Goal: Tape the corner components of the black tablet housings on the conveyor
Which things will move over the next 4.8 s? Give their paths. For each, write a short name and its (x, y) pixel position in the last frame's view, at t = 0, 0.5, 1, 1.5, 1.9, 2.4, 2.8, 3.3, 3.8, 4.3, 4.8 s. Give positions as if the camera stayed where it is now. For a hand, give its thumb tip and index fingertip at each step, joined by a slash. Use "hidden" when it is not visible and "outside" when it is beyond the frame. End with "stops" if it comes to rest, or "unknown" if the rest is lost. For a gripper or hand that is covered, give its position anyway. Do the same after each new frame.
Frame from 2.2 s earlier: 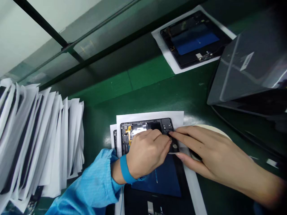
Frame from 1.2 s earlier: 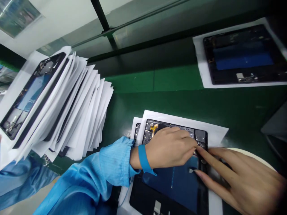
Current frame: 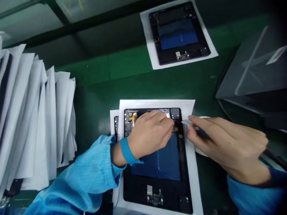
small white tape piece: (186, 122) (177, 121) (177, 122) (176, 121) (176, 122) (180, 122) (179, 122) (177, 122) (176, 122) stops
right hand: (188, 124)/(190, 120) (179, 123)/(182, 122) (180, 125)/(181, 123) (179, 125)/(179, 122) (178, 126)/(179, 124) (182, 124)/(183, 123) (180, 124)/(185, 122) (179, 124)/(183, 123) (179, 125)/(179, 124) (177, 129)/(176, 127) (180, 137)/(177, 131)

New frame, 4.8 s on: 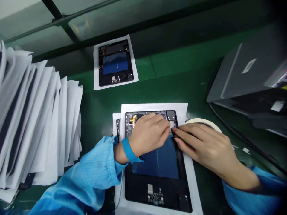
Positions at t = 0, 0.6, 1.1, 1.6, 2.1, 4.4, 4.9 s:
black tablet housing on white sheet: hidden hidden hidden outside outside hidden (163, 163)
small white tape piece: hidden hidden outside (192, 140) (134, 119) hidden hidden
left hand: (169, 126)/(165, 129) (170, 126)/(165, 127) (167, 122)/(164, 125) (135, 137)/(131, 123) (134, 137)/(133, 123) (129, 129)/(130, 123) (125, 125)/(122, 109)
right hand: (177, 136)/(174, 131) (232, 150)/(235, 142) outside (194, 144)/(194, 136) (138, 121)/(136, 119) unknown

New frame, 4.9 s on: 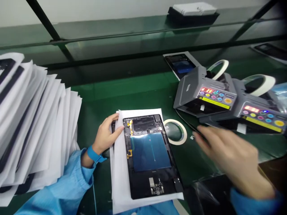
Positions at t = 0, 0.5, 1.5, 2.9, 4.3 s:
small white tape piece: (202, 108) (189, 118) (168, 128) (164, 138) (162, 123)
left hand: (121, 126)/(119, 114) (122, 127)/(122, 121) (162, 128)/(160, 130) (160, 128)/(156, 131) (159, 127)/(156, 131)
right hand: (192, 137)/(193, 134) (186, 123)/(187, 122) (170, 128)/(166, 125) (166, 135)/(160, 128) (164, 123)/(165, 119)

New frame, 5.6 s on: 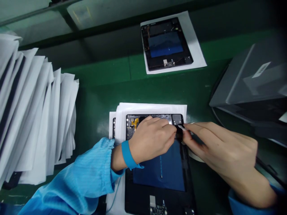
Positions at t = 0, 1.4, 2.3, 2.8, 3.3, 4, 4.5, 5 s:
small white tape piece: hidden hidden outside outside (236, 146) (129, 123) (130, 123) (133, 126)
left hand: (176, 132)/(169, 135) (175, 133)/(170, 135) (175, 131)/(170, 134) (173, 128)/(169, 133) (136, 143)/(134, 128) (132, 139)/(133, 128) (133, 139)/(133, 131) (131, 140)/(133, 136)
right hand: (184, 128)/(187, 127) (181, 130)/(180, 129) unknown

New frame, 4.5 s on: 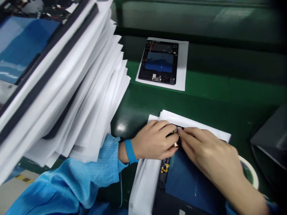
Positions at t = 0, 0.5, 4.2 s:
left hand: (177, 145)/(173, 137) (174, 145)/(171, 141) (182, 136)/(186, 132)

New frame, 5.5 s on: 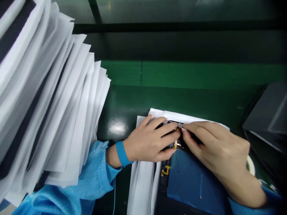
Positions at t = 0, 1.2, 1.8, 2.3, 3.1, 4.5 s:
small white tape piece: (181, 126) (185, 127) (214, 131) stops
small white tape piece: outside outside outside outside (221, 140) (213, 162)
left hand: (174, 148)/(178, 134) (176, 149)/(180, 132) (172, 139)/(185, 126) (174, 138)/(189, 127) (163, 135)/(183, 121) (227, 150)/(207, 147)
right hand: (185, 129)/(186, 128) (187, 153)/(178, 142) outside outside (233, 145)/(230, 140) (228, 163)/(221, 147)

